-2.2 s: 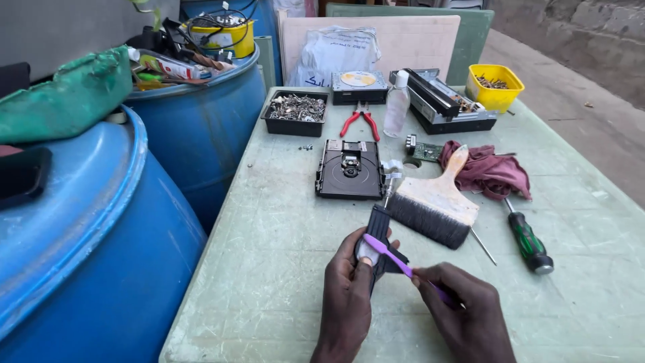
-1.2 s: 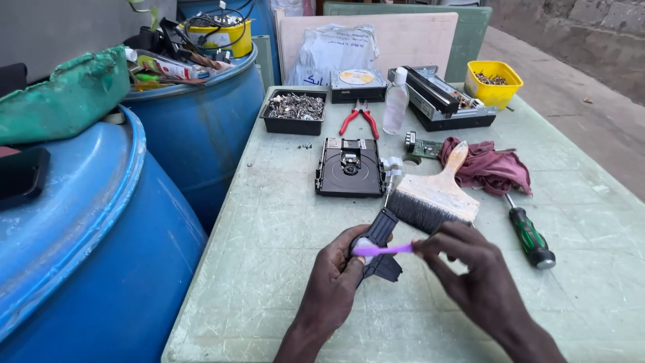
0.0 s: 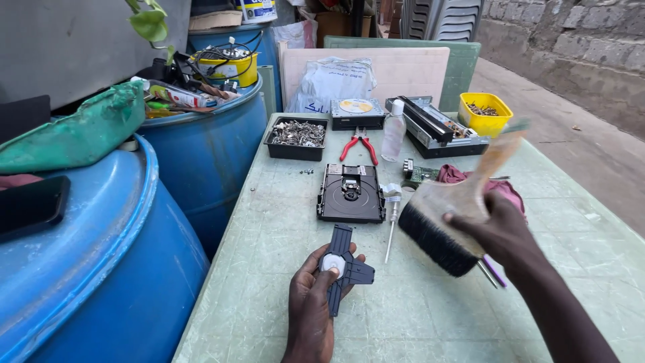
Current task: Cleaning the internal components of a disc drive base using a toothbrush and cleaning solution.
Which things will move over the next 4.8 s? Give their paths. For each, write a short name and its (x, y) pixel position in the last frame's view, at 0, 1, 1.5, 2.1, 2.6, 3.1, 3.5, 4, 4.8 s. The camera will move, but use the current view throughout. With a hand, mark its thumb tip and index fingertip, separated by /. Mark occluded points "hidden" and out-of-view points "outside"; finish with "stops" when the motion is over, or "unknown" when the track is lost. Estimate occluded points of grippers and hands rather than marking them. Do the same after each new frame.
black plastic disc clamp bracket with white hub: (338, 267) (336, 241) (337, 237) (337, 237) (328, 174) (339, 164) (342, 177) (345, 183) (349, 177)
wide paintbrush with wooden handle: (456, 210) (452, 257) (424, 263) (426, 252) (458, 204) (399, 174) (396, 123) (391, 116) (413, 123)
left hand: (335, 269)/(338, 241) (337, 241)/(336, 212) (324, 234)/(326, 218) (314, 221)/(346, 202) (313, 159)/(335, 148) (325, 149)/(348, 134) (324, 161)/(351, 152) (343, 165)/(359, 159) (357, 192)/(364, 169)
right hand: (443, 218)/(462, 203) (423, 266)/(449, 233) (396, 279)/(418, 233) (406, 269)/(432, 225) (436, 232)/(477, 251) (390, 213)/(400, 204) (395, 168)/(424, 181) (390, 166)/(417, 175) (418, 173)/(431, 164)

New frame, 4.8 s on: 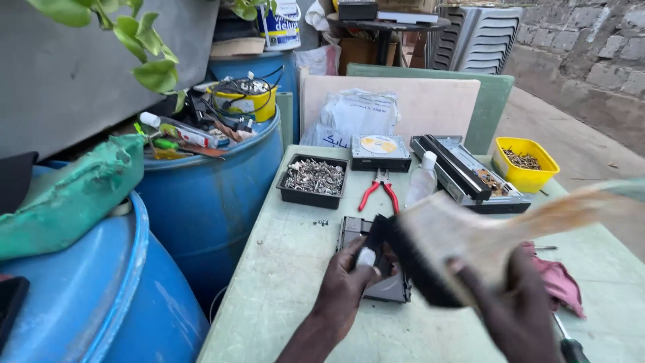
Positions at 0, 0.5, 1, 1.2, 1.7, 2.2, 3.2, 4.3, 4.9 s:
black plastic disc clamp bracket with white hub: (370, 254) (355, 258) (349, 256) (341, 249) (350, 254) (340, 269) (334, 257) (322, 251) (312, 248)
wide paintbrush with wooden handle: (469, 240) (454, 233) (441, 262) (484, 254) (478, 249) (417, 245) (450, 266) (424, 245) (505, 229)
left hand: (380, 275)/(389, 245) (344, 240)/(369, 229) (344, 236)/(359, 225) (331, 231)/(349, 223) (345, 240)/(345, 226) (298, 232)/(368, 220) (296, 229)/(345, 215) (278, 234)/(327, 214) (261, 233)/(320, 215)
right hand: (456, 262)/(473, 250) (434, 247)/(460, 260) (427, 286)/(462, 301) (463, 268)/(511, 296) (464, 262)/(482, 273) (395, 262)/(419, 262) (426, 284)/(467, 248) (408, 269)/(422, 260) (506, 210)/(508, 198)

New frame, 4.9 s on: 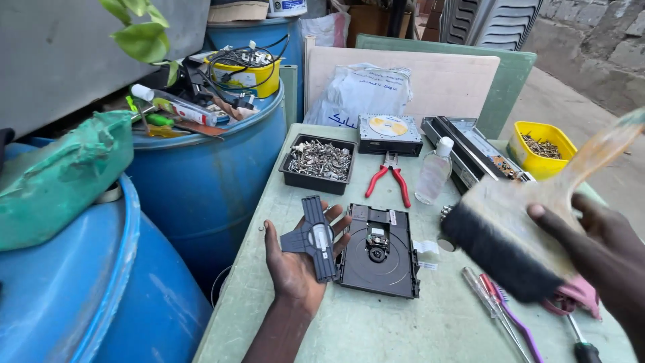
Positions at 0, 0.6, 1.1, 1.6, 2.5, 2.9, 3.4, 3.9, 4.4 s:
black plastic disc clamp bracket with white hub: (316, 238) (312, 234) (314, 241) (315, 236) (289, 248) (293, 247) (307, 256) stops
purple toothbrush: (517, 322) (517, 322) (517, 322) (504, 284) hidden hidden hidden hidden hidden
wide paintbrush with wooden handle: (524, 224) (437, 270) stops
clear bottle with white cap: (433, 173) (433, 173) (433, 173) (433, 173) (429, 143) (354, 221) (330, 219) (322, 215) (339, 232)
left hand: (262, 221)/(325, 202) (278, 221)/(315, 205) (273, 227)/(321, 212) (300, 218)/(312, 215) (266, 214)/(310, 206) (260, 219)/(301, 205) (270, 229)/(309, 209) stops
right hand: (531, 206)/(533, 191) (462, 308)/(462, 312) unknown

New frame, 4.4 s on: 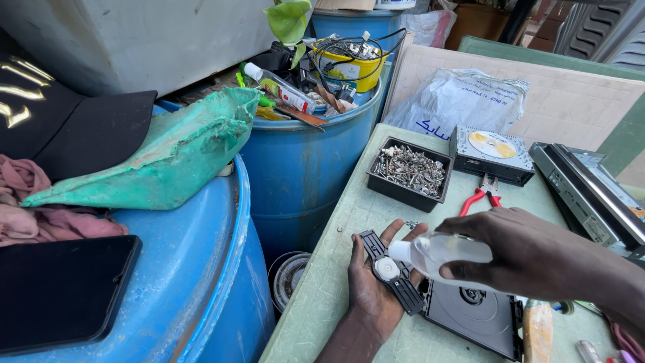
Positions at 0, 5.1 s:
black plastic disc clamp bracket with white hub: (389, 269) (357, 256)
clear bottle with white cap: (448, 258) (574, 218)
left hand: (353, 232)/(402, 218) (315, 227)/(367, 208)

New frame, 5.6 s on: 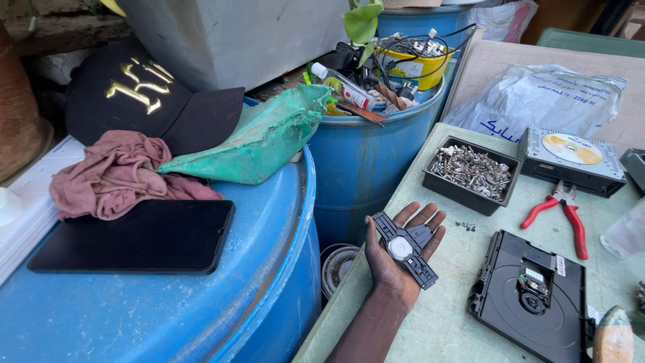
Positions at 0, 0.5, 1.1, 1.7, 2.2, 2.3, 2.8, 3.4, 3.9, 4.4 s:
black plastic disc clamp bracket with white hub: (403, 248) (419, 255) (435, 271) (439, 268) (438, 275) (444, 279) (442, 279) (439, 274) (435, 267) (430, 264)
purple toothbrush: hidden hidden (486, 311) (469, 302) (471, 291) (478, 266) (474, 273) (458, 268) (462, 259) (458, 301)
left hand: (366, 216)/(417, 203) (398, 214)/(447, 216) (424, 222)/(479, 238) (419, 222)/(476, 226) (430, 227)/(467, 216) (430, 227)/(469, 219) (433, 228)/(470, 230) (423, 224)/(456, 214) (413, 219)/(449, 204) (418, 217)/(448, 208)

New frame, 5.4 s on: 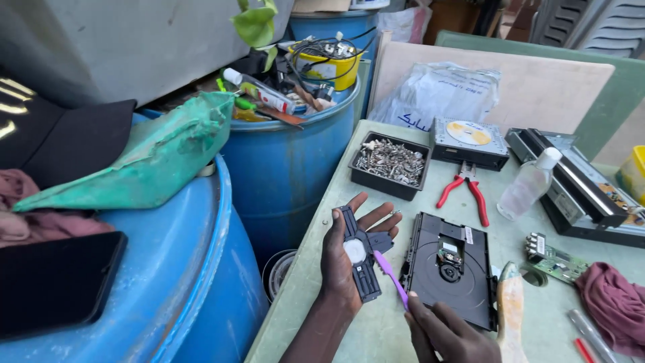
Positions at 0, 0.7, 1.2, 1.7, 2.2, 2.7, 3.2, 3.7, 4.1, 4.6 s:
black plastic disc clamp bracket with white hub: (358, 252) (361, 256) (362, 257) (353, 256) (375, 268) (377, 273) (367, 266) (352, 260) (357, 259) (359, 259)
purple toothbrush: (399, 287) (394, 281) (397, 330) (389, 335) (395, 278) (399, 260) (382, 302) (380, 302) (385, 277) (385, 281)
left hand: (335, 213)/(366, 195) (342, 212)/(378, 202) (338, 210)/(376, 199) (324, 214)/(361, 197) (332, 217)/(399, 209) (341, 218)/(409, 219) (332, 217)/(398, 215) (332, 211)/(378, 203) stops
right hand: (407, 316)/(406, 299) (403, 312)/(398, 292) (423, 347)/(412, 334) (436, 359)/(417, 336) (402, 312)/(395, 288) (402, 291)/(396, 273) (396, 323)/(390, 300) (391, 317)/(389, 291) (393, 310)/(391, 286) (391, 316)/(390, 291)

